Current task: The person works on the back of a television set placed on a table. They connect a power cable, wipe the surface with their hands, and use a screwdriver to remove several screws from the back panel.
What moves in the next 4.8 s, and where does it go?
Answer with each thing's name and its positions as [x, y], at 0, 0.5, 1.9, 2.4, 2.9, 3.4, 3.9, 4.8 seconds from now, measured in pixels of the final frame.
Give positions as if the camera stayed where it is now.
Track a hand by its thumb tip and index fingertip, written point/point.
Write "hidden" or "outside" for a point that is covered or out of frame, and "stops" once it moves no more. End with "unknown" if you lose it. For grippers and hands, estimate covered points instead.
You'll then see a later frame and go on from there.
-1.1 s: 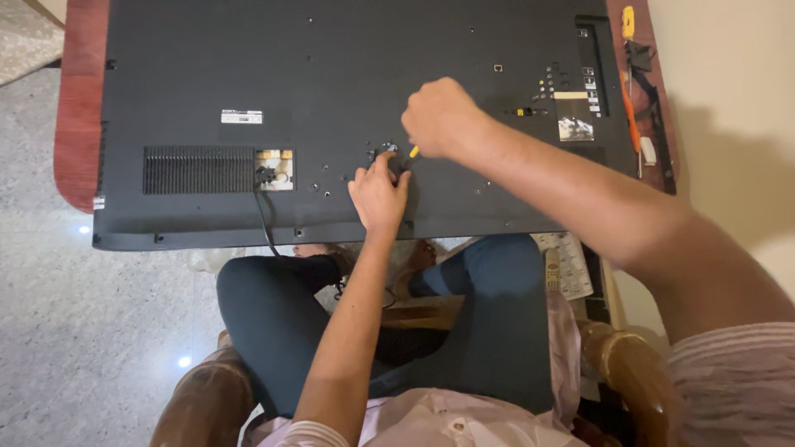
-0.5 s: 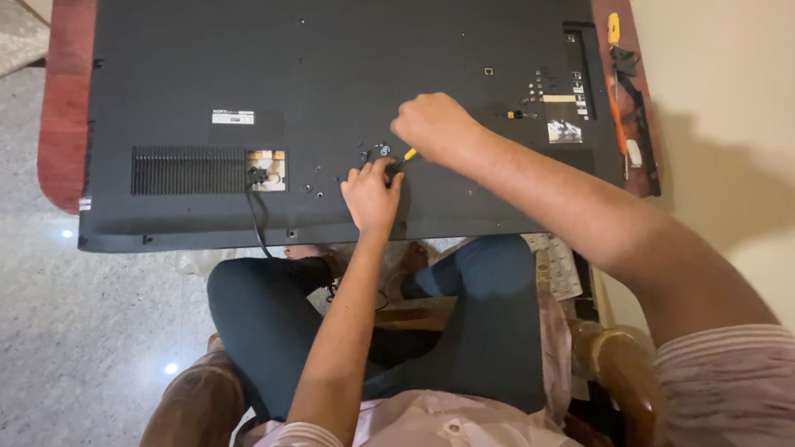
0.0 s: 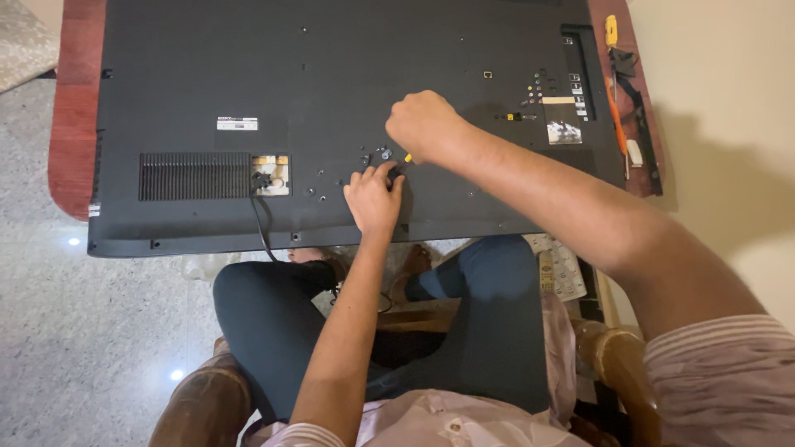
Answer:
yellow and green screwdriver: [409, 158] [418, 154] [417, 151] [420, 154] [421, 154] [414, 161] [416, 154] [436, 136]
right hand: [421, 147]/[415, 139] [433, 139]/[430, 137] [434, 138]/[434, 135] [441, 143]/[429, 140] [433, 145]/[440, 152] [439, 155]/[437, 149] [434, 145]/[430, 140] [457, 133]/[460, 119]

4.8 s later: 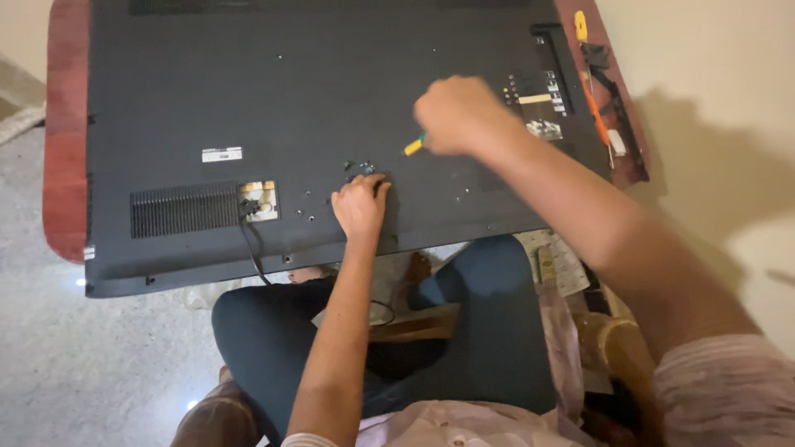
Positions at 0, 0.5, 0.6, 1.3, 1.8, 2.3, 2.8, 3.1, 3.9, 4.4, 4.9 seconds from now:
yellow and green screwdriver: [416, 145] [490, 211] [498, 214] [505, 216] [516, 220] [539, 221] [522, 214] [520, 214] [503, 209] [339, 201] [321, 195]
left hand: [387, 185]/[379, 178] [370, 181]/[366, 175] [373, 180]/[368, 174] [371, 238]/[371, 234] [382, 229]/[382, 224] [428, 214]/[427, 210] [281, 206]/[274, 201] [284, 207]/[282, 205] [292, 207]/[282, 200] [303, 209]/[294, 199] [306, 208]/[300, 205]
right hand: [436, 140]/[438, 127] [508, 221]/[507, 209] [515, 226]/[515, 213] [518, 231]/[520, 219] [529, 236]/[531, 223] [552, 238]/[553, 228] [534, 230]/[536, 219] [532, 228]/[533, 216] [513, 225]/[516, 210] [354, 204]/[348, 189] [344, 192]/[327, 185]

